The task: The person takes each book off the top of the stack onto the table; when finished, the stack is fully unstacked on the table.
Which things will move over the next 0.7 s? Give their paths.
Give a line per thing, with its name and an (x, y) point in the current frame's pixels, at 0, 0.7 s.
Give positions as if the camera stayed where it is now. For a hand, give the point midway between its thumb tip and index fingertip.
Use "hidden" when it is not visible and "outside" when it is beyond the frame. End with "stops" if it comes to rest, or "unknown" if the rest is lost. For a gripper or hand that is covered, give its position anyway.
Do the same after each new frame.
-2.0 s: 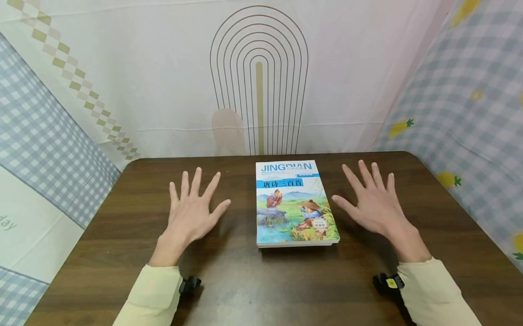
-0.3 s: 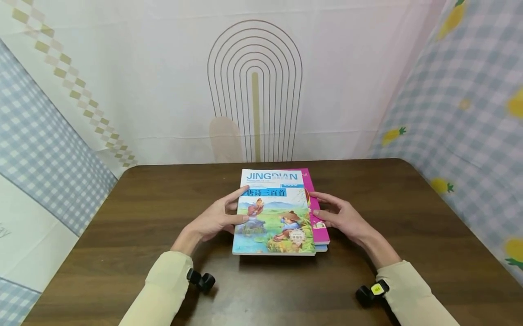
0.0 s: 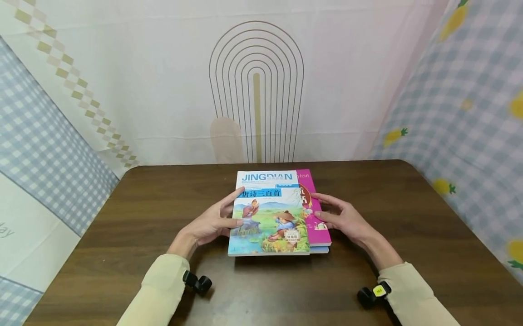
white and blue Tang poetry book: (268, 210) (244, 205)
left hand: (246, 203) (222, 200)

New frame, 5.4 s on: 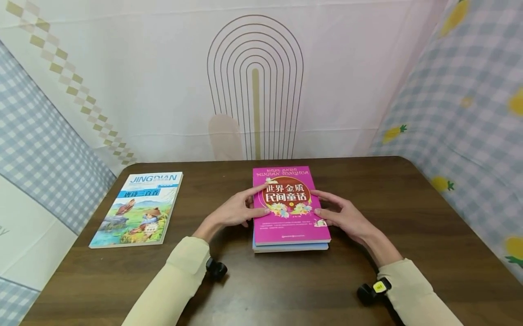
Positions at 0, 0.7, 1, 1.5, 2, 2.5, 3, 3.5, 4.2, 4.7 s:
magenta folk tales book: (288, 203) (280, 206) (275, 207) (269, 205) (266, 204) (245, 194) (216, 188) (218, 205) stops
left hand: (270, 196) (261, 198) (256, 200) (252, 199) (245, 199) (225, 186) (198, 180) (201, 199) stops

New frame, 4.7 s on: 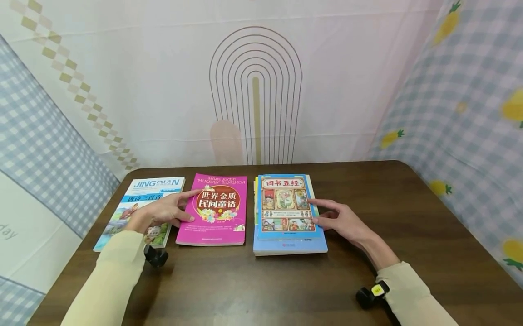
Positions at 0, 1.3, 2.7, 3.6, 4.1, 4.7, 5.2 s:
blue Four Books and Five Classics book: (286, 205) (292, 206) (312, 210) (351, 191) (343, 205) (338, 205) (333, 198)
left hand: (201, 204) (264, 211) stops
right hand: (312, 210) (314, 207) (333, 206) (374, 191) (364, 204) (360, 205) (350, 196)

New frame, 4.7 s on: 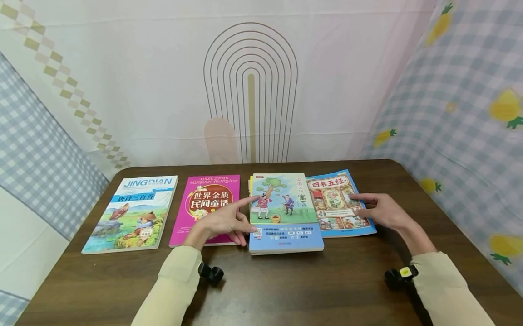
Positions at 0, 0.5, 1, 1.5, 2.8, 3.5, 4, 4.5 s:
pale green and blue fables book: (283, 211) (283, 211) (283, 211) (283, 211) (306, 206) (350, 174) (381, 173) (395, 191)
right hand: (354, 203) (345, 194) (308, 201) (305, 202) (325, 196) (375, 167) (404, 164) (414, 179)

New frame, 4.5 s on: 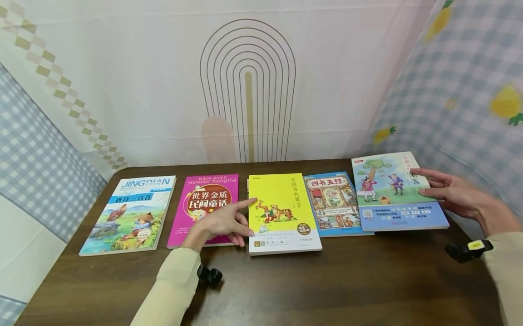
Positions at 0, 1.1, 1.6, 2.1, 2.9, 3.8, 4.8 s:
pale green and blue fables book: (395, 190) (396, 199) (391, 197) (393, 202) stops
yellow book with tiger cover: (281, 211) (281, 211) (281, 211) (281, 211) (277, 213) (277, 211) (241, 214)
left hand: (258, 215) (258, 215) (258, 215) (258, 215) (258, 215) (257, 208) (221, 211)
right hand: (414, 178) (410, 189) (411, 190) (414, 182) (327, 194) (306, 206) (306, 207)

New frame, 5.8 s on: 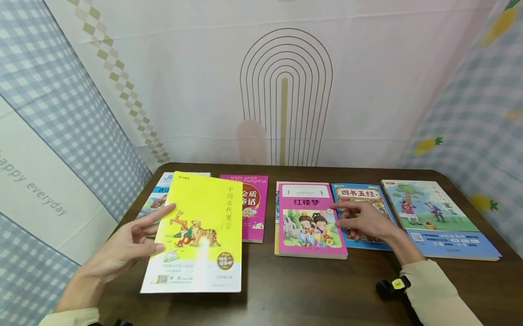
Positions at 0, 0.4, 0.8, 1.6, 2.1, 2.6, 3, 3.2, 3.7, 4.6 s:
yellow book with tiger cover: (199, 231) (172, 266) (167, 280) (151, 284) (138, 285) (144, 277) stops
left hand: (172, 225) (139, 260) (128, 283) (113, 289) (102, 291) unknown

